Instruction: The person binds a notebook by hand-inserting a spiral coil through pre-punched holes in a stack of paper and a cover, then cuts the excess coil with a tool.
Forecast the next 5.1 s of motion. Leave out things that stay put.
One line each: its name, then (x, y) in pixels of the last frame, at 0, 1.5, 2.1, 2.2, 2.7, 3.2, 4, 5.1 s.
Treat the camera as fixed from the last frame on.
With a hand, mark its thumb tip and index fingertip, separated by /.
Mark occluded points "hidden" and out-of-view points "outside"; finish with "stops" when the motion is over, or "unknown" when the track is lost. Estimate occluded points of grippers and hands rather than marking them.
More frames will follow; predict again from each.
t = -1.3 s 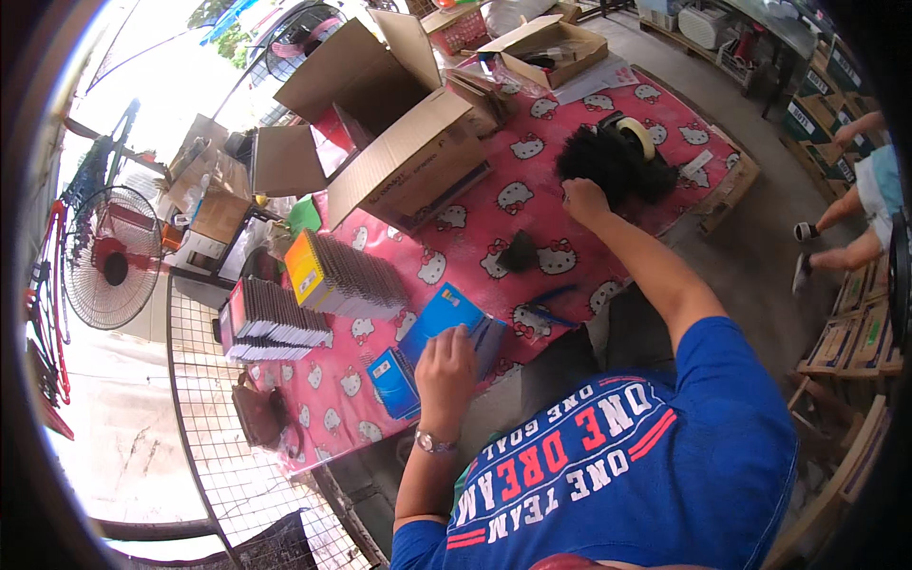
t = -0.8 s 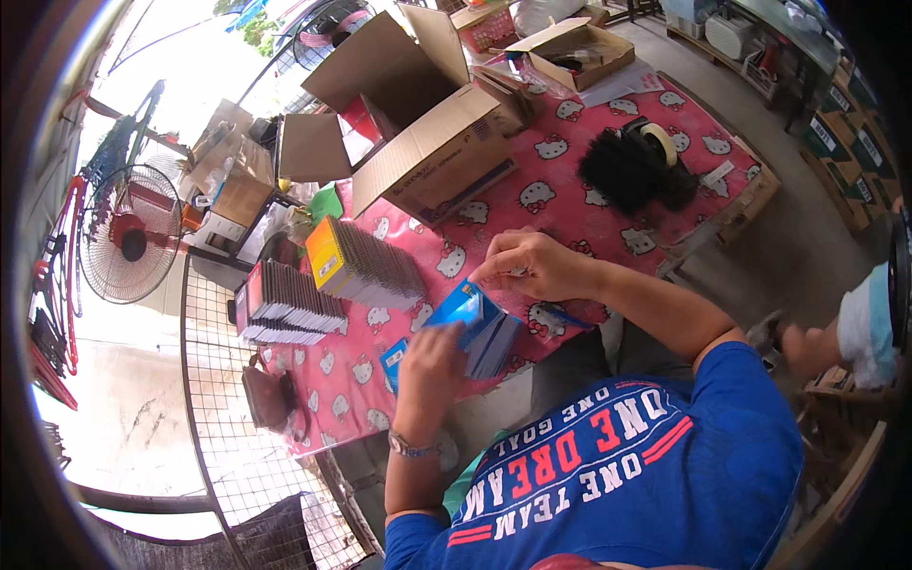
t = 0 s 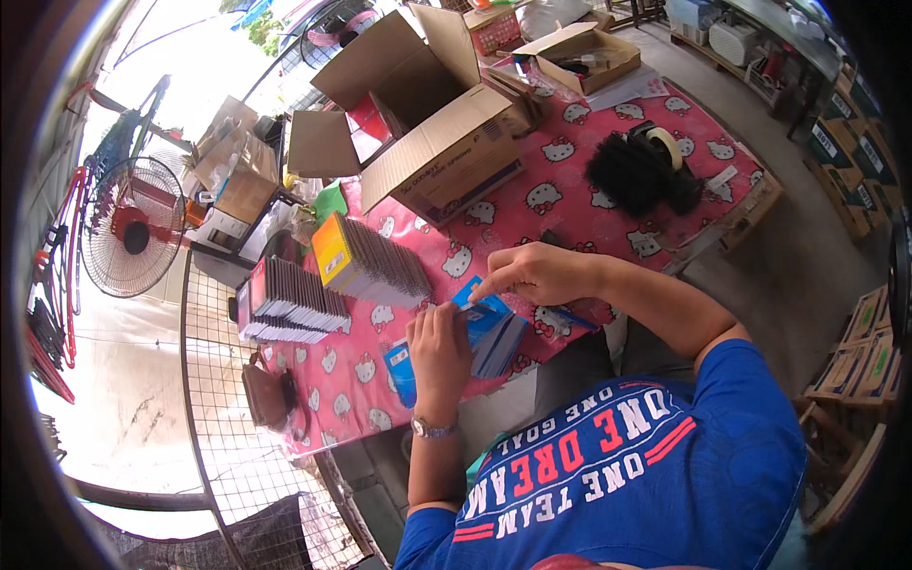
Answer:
dark rubbing block: (550, 239) (488, 286) (466, 279) (466, 267) (504, 260) (547, 252) stops
blue-handled cutting pliers: (570, 315) (570, 315) (570, 315) (570, 315) (570, 315) (568, 309) (509, 297) (586, 303)
blue notebook: (470, 313) (486, 315) (461, 316) (465, 312) (458, 308) (455, 289) (384, 311) (406, 366)
black spiral coil: (493, 296) (498, 305) (474, 299) (475, 298) (464, 296) (450, 277) (387, 303) hidden
left hand: (461, 316)/(455, 308) (471, 316)/(451, 306) (447, 319)/(428, 306) (448, 317)/(430, 304) (443, 311)/(426, 300) (432, 317)/(429, 309) (368, 351)/(363, 343) (492, 340)/(492, 319)
right hand: (507, 289)/(474, 297) (497, 288)/(474, 284) (476, 286)/(449, 290) (481, 286)/(456, 282) (501, 262)/(491, 249) (570, 326)/(563, 291) (519, 320)/(500, 287) (616, 145)/(613, 138)

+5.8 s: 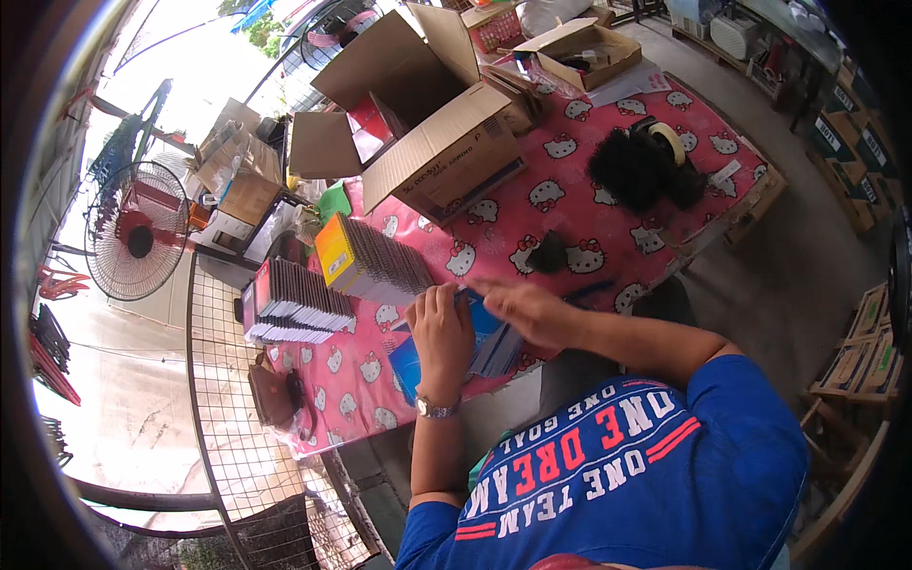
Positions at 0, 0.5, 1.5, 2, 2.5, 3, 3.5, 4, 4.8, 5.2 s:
dark rubbing block: (549, 254) (549, 254) (535, 253) (488, 276) (449, 277) (450, 278) (553, 250) stops
blue-handled cutting pliers: (586, 294) (586, 294) (586, 294) (586, 294) (586, 294) (586, 294) (574, 303) (446, 330) (524, 272) (580, 305)
blue notebook: (472, 313) (476, 313) (475, 323) (472, 314) (461, 314) (457, 311) (447, 296) (440, 296) (384, 337) (408, 375)
black spiral coil: (486, 291) (495, 294) (492, 313) (491, 302) (482, 302) (478, 299) (445, 280) (441, 278) hidden hidden
left hand: (461, 298)/(454, 286) (475, 311)/(469, 295) (474, 316)/(463, 304) (475, 314)/(456, 303) (446, 325)/(429, 310) (446, 319)/(427, 307) (426, 321)/(421, 315) (425, 318)/(418, 307) (380, 370)/(376, 368) (399, 381)/(386, 382)
right hand: (486, 306)/(476, 283) (500, 288)/(478, 288) (527, 270)/(526, 243) (503, 293)/(476, 285) (473, 282)/(436, 287) (457, 288)/(437, 294) (570, 315)/(559, 280) (475, 346)/(453, 310) (521, 301)/(512, 274) (583, 211)/(586, 203)

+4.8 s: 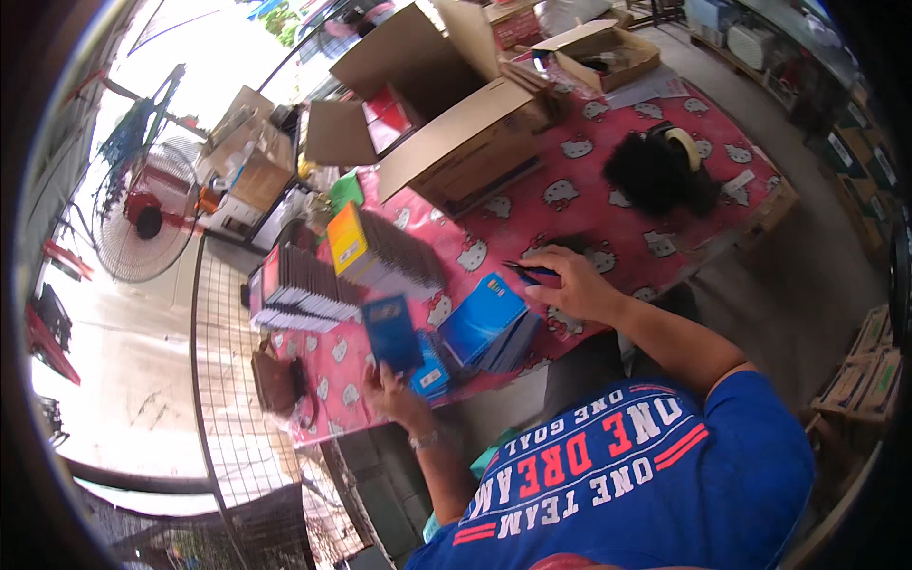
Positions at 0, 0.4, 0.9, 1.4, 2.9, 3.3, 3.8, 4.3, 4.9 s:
dark rubbing block: (570, 245) (570, 245) (570, 245) (570, 245) hidden (508, 230) (483, 274) (462, 274) (454, 270)
blue-handled cutting pliers: (534, 272) (589, 308) stops
blue notebook: (390, 333) (408, 373) stops
blue notebook: (480, 316) (480, 316) (482, 314) (478, 315) (481, 317) (471, 328) (471, 317) (464, 309) (463, 306)
black spiral coil: hidden hidden hidden (519, 270) (508, 304) (492, 313) (501, 301) (485, 293) (482, 293)
left hand: (383, 365)/(379, 364) (402, 377)/(388, 378) (501, 342)/(497, 322) (468, 313)/(462, 299) (474, 315)/(466, 301) (467, 319)/(451, 309) (477, 314)/(456, 303) (451, 315)/(437, 306) (454, 312)/(437, 299)
right hand: (530, 301)/(521, 273) (593, 212)/(597, 205) (632, 159)/(633, 157) (513, 277)/(490, 263) (491, 266)/(483, 249) (515, 249)/(502, 232) (500, 269)/(487, 275) (483, 272)/(470, 273) (479, 268)/(466, 271)

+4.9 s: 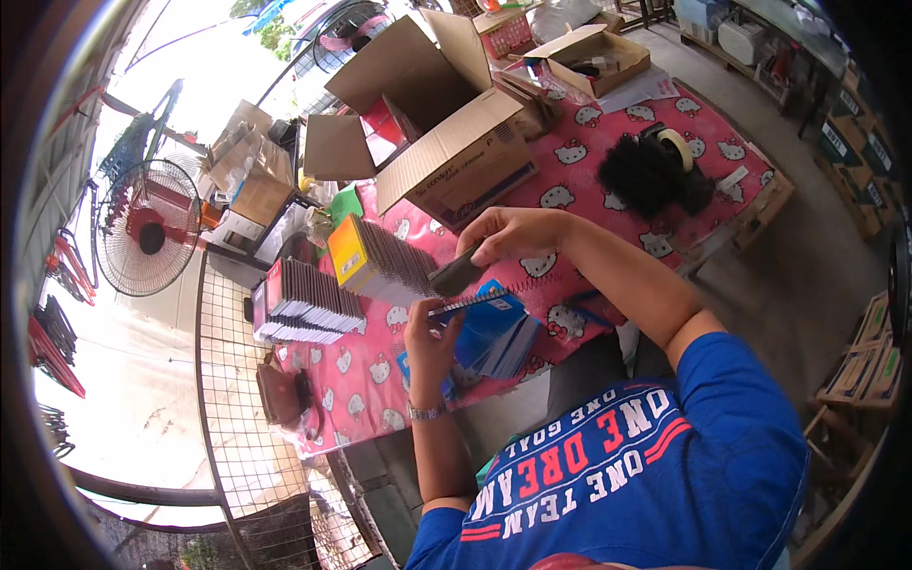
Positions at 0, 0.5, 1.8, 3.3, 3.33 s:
dark rubbing block: (457, 274) (455, 288) (569, 247) stops
blue-handled cutting pliers: (586, 306) (586, 306) (467, 334) (594, 299) (594, 299)
blue notebook: (467, 309) (468, 308) (471, 284) (417, 364) (417, 364)
blue notebook: hidden hidden (469, 352) (484, 312) (484, 311)
black spiral coil: (486, 296) (482, 298) (458, 279) hidden hidden
left hand: (459, 316)/(442, 303) (457, 316)/(440, 305) (442, 325)/(438, 314) (501, 336)/(497, 317) (500, 335)/(497, 316)
right hand: (481, 271)/(469, 275) (476, 278)/(469, 277) (483, 352)/(466, 317) (620, 176)/(621, 173) (619, 176)/(620, 173)

